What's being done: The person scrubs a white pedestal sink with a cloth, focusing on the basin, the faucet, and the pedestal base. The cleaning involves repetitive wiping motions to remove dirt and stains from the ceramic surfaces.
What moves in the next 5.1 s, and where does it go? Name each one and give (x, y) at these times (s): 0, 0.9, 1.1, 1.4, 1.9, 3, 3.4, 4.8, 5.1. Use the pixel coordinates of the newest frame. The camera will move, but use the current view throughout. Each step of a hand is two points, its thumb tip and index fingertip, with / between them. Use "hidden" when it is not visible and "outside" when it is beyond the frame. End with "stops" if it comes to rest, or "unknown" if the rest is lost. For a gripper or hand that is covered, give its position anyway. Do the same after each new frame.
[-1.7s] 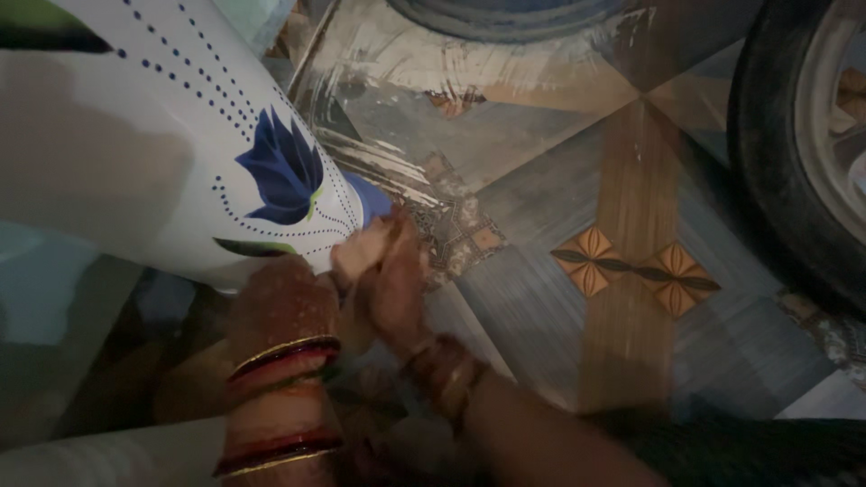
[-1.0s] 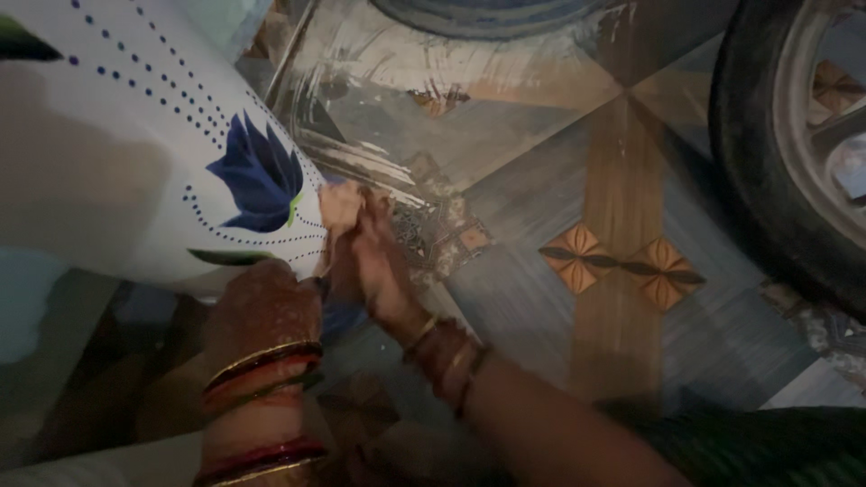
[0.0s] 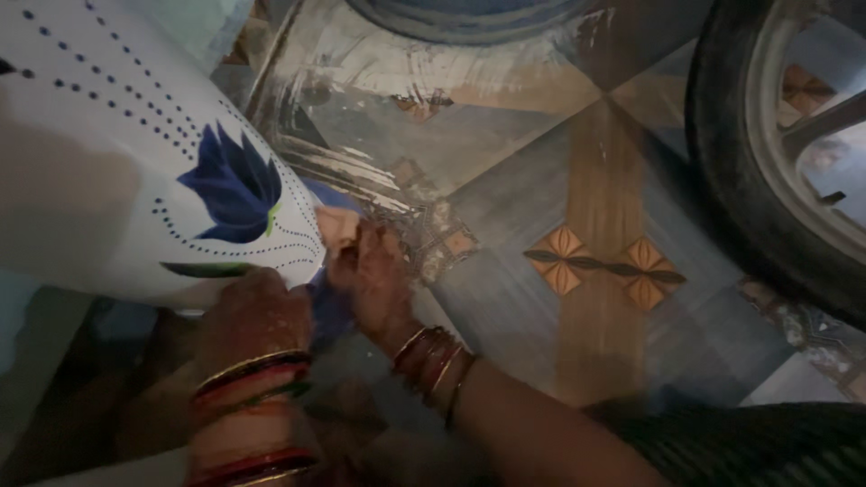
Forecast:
peach cleaning cloth: (337, 230) (349, 180) (342, 190) (345, 219) (354, 178) (326, 276) (280, 306) hidden hidden
left hand: (304, 299)/(285, 302) (295, 308)/(286, 304) (294, 313)/(288, 306) (301, 304)/(294, 302) (304, 306)/(288, 304) (207, 266)/(211, 274) (230, 260)/(260, 253) (209, 265)/(237, 258) (225, 265)/(262, 260)
right hand: (340, 254)/(354, 224) (366, 209)/(356, 191) (352, 227)/(357, 193) (351, 246)/(364, 237) (359, 211)/(373, 172) (352, 278)/(345, 253) (307, 345)/(286, 330) (252, 373)/(221, 362) (327, 346)/(298, 342)

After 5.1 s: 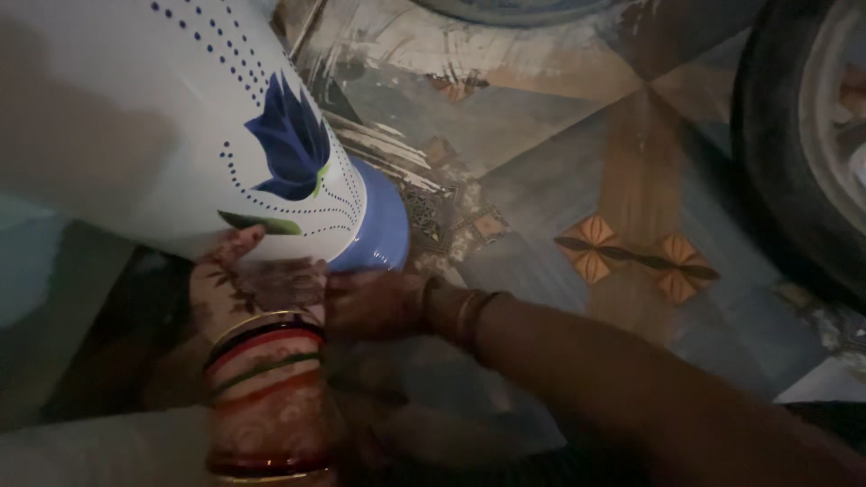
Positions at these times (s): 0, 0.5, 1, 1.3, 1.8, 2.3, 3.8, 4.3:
peach cleaning cloth: hidden (435, 141) (341, 144) (352, 159) (359, 179) (368, 170) (360, 169) (391, 233)
left hand: (254, 239)/(289, 237) (322, 217)/(343, 223) (344, 210)/(369, 207) (341, 202)/(381, 215) (330, 202)/(364, 209) (333, 213)/(370, 235) (341, 192)/(372, 192) (332, 199)/(358, 214)
right hand: (349, 328)/(320, 322) (440, 161)/(429, 153) (378, 205)/(361, 164) (364, 199)/(359, 164) (371, 216)/(374, 189) (381, 192)/(383, 166) (370, 207)/(372, 165) (407, 246)/(399, 222)

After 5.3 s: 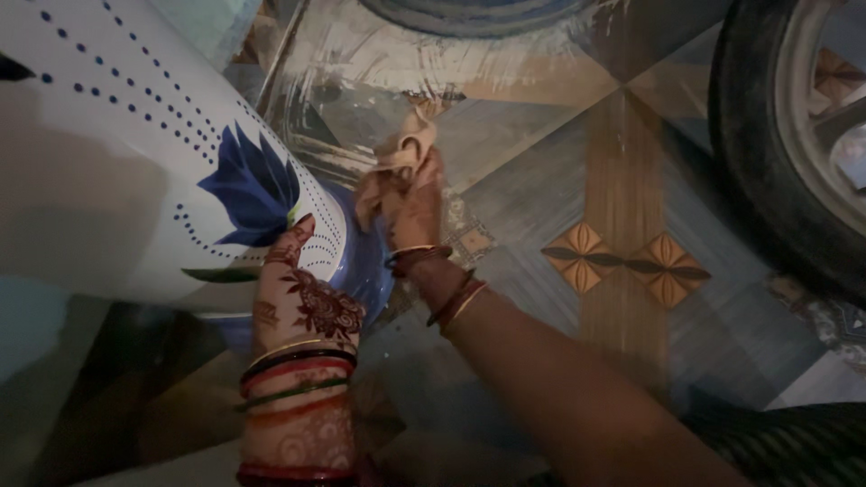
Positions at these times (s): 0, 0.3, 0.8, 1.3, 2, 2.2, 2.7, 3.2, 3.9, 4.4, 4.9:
peach cleaning cloth: (406, 153) (363, 236) (342, 212) (368, 251) (317, 183) (337, 198) (360, 212) (357, 207) (354, 202) (370, 251) (375, 247)
left hand: (302, 224)/(334, 227) (308, 225)/(340, 229) (302, 240)/(323, 237) (304, 241)/(322, 238) (309, 233)/(333, 225) (308, 227)/(335, 225) (316, 232)/(354, 255) (323, 251)/(358, 250) (329, 227)/(370, 261) (304, 242)/(334, 251) (277, 244)/(301, 235)
right hand: (379, 184)/(403, 155) (375, 271)/(372, 243) (360, 230)/(358, 210) (374, 249)/(375, 241) (339, 202)/(327, 186) (355, 209)/(345, 194) (368, 219)/(371, 193) (327, 195)/(305, 182) (362, 209)/(362, 189) (373, 265)/(379, 227) (376, 248)/(395, 225)

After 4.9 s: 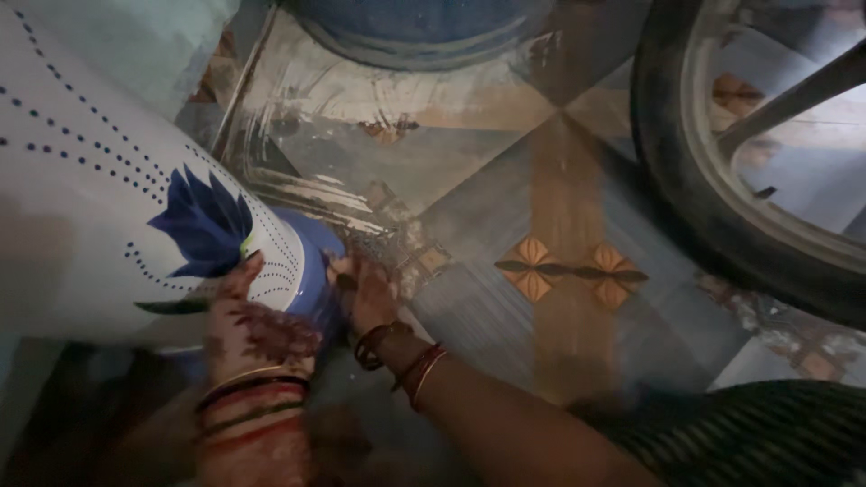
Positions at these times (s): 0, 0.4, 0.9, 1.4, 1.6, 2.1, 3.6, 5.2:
peach cleaning cloth: (338, 272) (226, 173) (246, 261) (134, 122) (194, 272) outside outside hidden
left hand: (234, 255)/(259, 249) (101, 314)/(91, 284) outside outside outside (29, 392)/outside outside unknown
right hand: (339, 272)/(358, 250) (258, 182)/(236, 143) (203, 320)/(117, 330) (48, 207)/outside (239, 302)/(144, 335) (71, 200)/(0, 81) outside unknown

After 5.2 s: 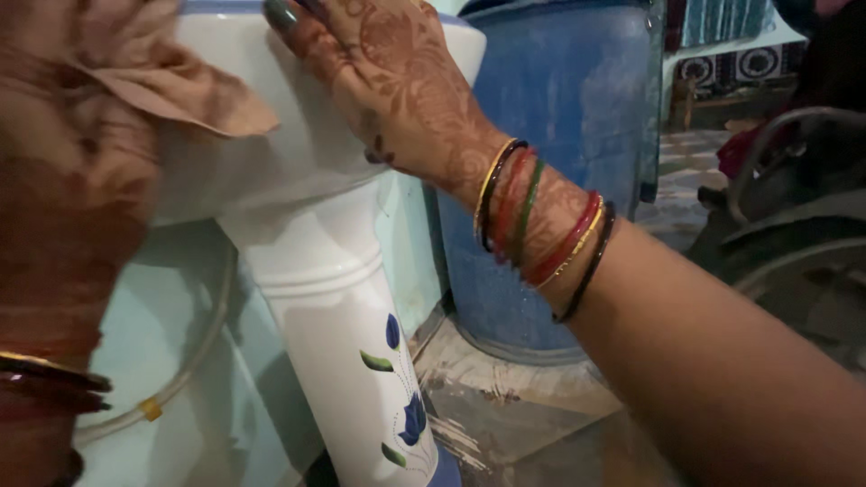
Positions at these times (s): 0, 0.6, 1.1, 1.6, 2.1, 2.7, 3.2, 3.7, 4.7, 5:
peach cleaning cloth: (169, 84) (295, 28) outside outside outside (40, 12) outside outside outside outside
left hand: (244, 118)/(248, 78) (276, 33)/(237, 4) outside outside outside outside outside outside outside (158, 8)/outside
right hand: (316, 40)/(297, 8) (308, 37)/outside (287, 12)/outside (289, 9)/outside (290, 13)/outside (289, 14)/outside (286, 16)/outside (284, 9)/outside (284, 8)/outside outside

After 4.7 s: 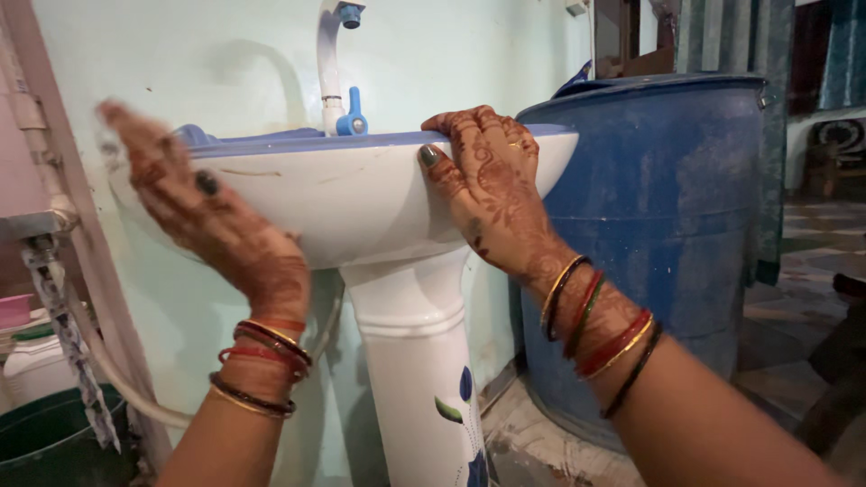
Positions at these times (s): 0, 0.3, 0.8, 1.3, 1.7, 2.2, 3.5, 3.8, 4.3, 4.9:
peach cleaning cloth: (169, 169) (363, 128) (326, 190) (542, 179) (319, 205) (535, 217) (353, 244) (464, 198) (370, 230) (372, 241)
left hand: (222, 189)/(169, 148) (359, 160)/(345, 102) (339, 107)/(326, 44) (303, 119)/(273, 158) (303, 116)/(296, 137) (299, 113)/(300, 134) (294, 110)/(299, 136) stops
right hand: (434, 155)/(431, 131) (464, 98)/(478, 52) (369, 196)/(374, 115) (520, 150)/(507, 127) (350, 195)/(340, 130) (523, 209)/(529, 114) (372, 195)/(361, 123) (465, 184)/(471, 124) (416, 211)/(393, 155) (403, 225)/(365, 177)

